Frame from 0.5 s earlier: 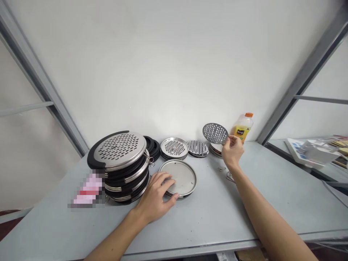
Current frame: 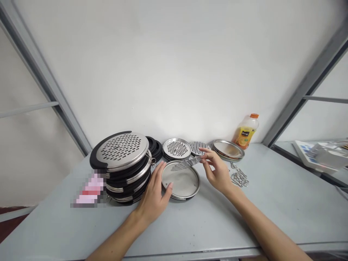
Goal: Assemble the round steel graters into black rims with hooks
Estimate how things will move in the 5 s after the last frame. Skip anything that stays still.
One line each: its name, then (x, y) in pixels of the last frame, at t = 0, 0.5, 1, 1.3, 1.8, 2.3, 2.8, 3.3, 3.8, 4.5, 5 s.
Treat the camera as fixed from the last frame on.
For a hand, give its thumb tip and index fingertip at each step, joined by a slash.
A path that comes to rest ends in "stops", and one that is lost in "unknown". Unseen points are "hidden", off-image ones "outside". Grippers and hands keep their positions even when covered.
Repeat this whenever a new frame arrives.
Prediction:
small perforated steel disc: (188, 163) (184, 174) (180, 176) (179, 177) (180, 179) (180, 178) (180, 179) (180, 179) (180, 179) (180, 181) (181, 182)
left hand: (170, 184)/(166, 164) (173, 189)/(176, 177) (175, 192)/(172, 171) (176, 194)/(173, 171) (177, 194)/(174, 173) (176, 193)/(174, 173) (176, 193)/(175, 175) (176, 194)/(174, 174) (176, 194)/(172, 172) (177, 195)/(174, 172) (179, 196)/(173, 172)
right hand: (204, 160)/(201, 158) (202, 175)/(199, 174) (194, 176)/(195, 178) (193, 178)/(193, 170) (194, 174)/(197, 173) (213, 158)/(216, 167) (205, 164)/(203, 165) (193, 177)/(188, 174) (194, 179)/(191, 176) (183, 168)/(179, 167) (183, 170)/(181, 169)

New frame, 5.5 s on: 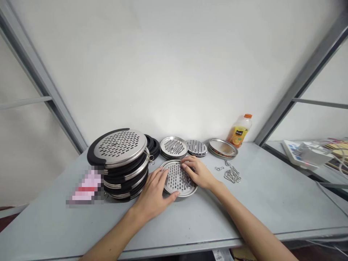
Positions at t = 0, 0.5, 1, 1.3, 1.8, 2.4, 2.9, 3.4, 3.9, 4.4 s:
perforated steel grater lid: (174, 146) (174, 146) (174, 146) (173, 146) (174, 142) (188, 137) (183, 155) (181, 160) (181, 161) (183, 163)
left hand: (175, 192)/(170, 170) (185, 200)/(180, 164) (184, 200)/(177, 165) (183, 198)/(175, 164) (183, 198)/(175, 165) (179, 181)/(170, 155) (174, 175)/(181, 164) (170, 175)/(176, 166) (166, 172)/(171, 163) (171, 174)/(170, 159)
right hand: (183, 166)/(179, 169) (184, 165)/(180, 167) (188, 156)/(183, 151) (179, 157)/(177, 157) (183, 148)/(180, 148) (205, 137)/(202, 137) (196, 144)/(193, 148) (195, 148)/(187, 149) (190, 161)/(187, 160) (194, 157)/(190, 158)

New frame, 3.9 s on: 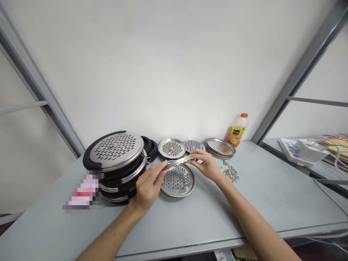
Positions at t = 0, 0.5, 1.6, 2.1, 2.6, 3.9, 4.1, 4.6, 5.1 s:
perforated steel grater lid: (178, 162) (180, 164) (186, 150) (182, 157) (178, 164) (178, 177) stops
left hand: (164, 173)/(168, 164) (169, 175)/(166, 160) (178, 198)/(164, 157) (179, 186)/(162, 153) (169, 174)/(164, 157) (178, 190)/(172, 165) (178, 189)/(173, 166) (179, 191)/(173, 169) (178, 199)/(172, 166)
right hand: (188, 161)/(185, 161) (191, 158)/(187, 158) (201, 153)/(198, 152) (198, 159)/(193, 156) (196, 166)/(189, 162) (191, 193)/(184, 161) (193, 192)/(184, 161) (193, 192)/(184, 164) (194, 197)/(184, 166)

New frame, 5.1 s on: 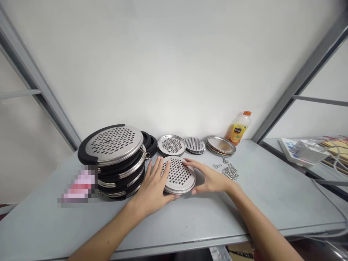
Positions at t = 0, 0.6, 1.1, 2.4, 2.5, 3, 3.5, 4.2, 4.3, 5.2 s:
plain steel base dish: hidden hidden (179, 187) (181, 180) (181, 175) (186, 165) (182, 174) (193, 155) (193, 159) hidden
perforated steel grater lid: (177, 174) (177, 175) (178, 174) (180, 169) (180, 167) (186, 162) (180, 167) (193, 152) (192, 156) (184, 175)
assembled grater with black rim: hidden hidden hidden (174, 185) (174, 185) (174, 185) (174, 185) (178, 177) (182, 178) (204, 171)
left hand: (177, 196)/(171, 163) (178, 197)/(171, 166) (180, 193)/(184, 174) (174, 179)/(184, 170) (172, 177)/(181, 169) (169, 171)/(171, 160) (173, 177)/(180, 167) (180, 186)/(171, 167) (186, 187)/(175, 167) (169, 185)/(181, 176)
right hand: (193, 194)/(184, 163) (191, 198)/(181, 162) (194, 169)/(188, 161) (197, 168)/(190, 161) (194, 168)/(190, 158) (195, 168)/(191, 160) (191, 173)/(186, 165) (199, 162)/(197, 152) (196, 165)/(195, 154) (188, 192)/(188, 172)

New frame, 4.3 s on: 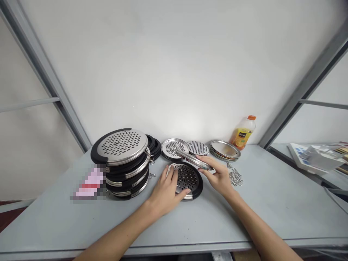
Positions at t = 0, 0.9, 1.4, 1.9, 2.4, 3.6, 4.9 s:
perforated steel grater lid: (195, 159) (186, 178) (181, 179) (181, 178) (177, 179) (186, 190) (188, 199)
assembled grater with black rim: (184, 180) (206, 174) (211, 176) (222, 174) (232, 175) stops
black rim holder: (153, 145) (153, 145) (153, 145) (153, 145) (153, 145) (154, 144) (193, 176)
left hand: (188, 189)/(178, 169) (172, 186)/(183, 178) (167, 191)/(177, 184) (176, 202)/(179, 187) (183, 188)/(176, 168) (182, 203)/(178, 173) (172, 182)/(178, 177)
right hand: (199, 168)/(198, 157) (191, 194)/(191, 175) (202, 186)/(201, 170) (198, 181)/(194, 163) (181, 177)/(176, 167) (157, 145)/(152, 142) (192, 172)/(185, 165)

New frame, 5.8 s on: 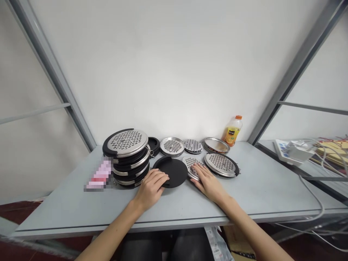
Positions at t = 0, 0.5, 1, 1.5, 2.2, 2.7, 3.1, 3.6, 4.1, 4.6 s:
perforated steel grater lid: (193, 167) (190, 172) (188, 168) (183, 172) (179, 173) stops
black rim holder: (170, 172) (168, 173) (171, 172) (168, 174) (170, 178) stops
left hand: (160, 183)/(172, 179) (172, 189)/(175, 180) (171, 175)/(170, 165) (172, 179)/(170, 164) (174, 188)/(167, 161) (174, 190)/(168, 162) (175, 190)/(169, 163) (174, 188)/(170, 164) (175, 188)/(172, 166) (175, 191)/(171, 167)
right hand: (192, 179)/(190, 166) (190, 183)/(186, 170) (194, 173)/(193, 163) (191, 176)/(188, 168) (192, 168)/(190, 161) (190, 173)/(187, 163) (190, 173)/(188, 162) (189, 187)/(189, 163) stops

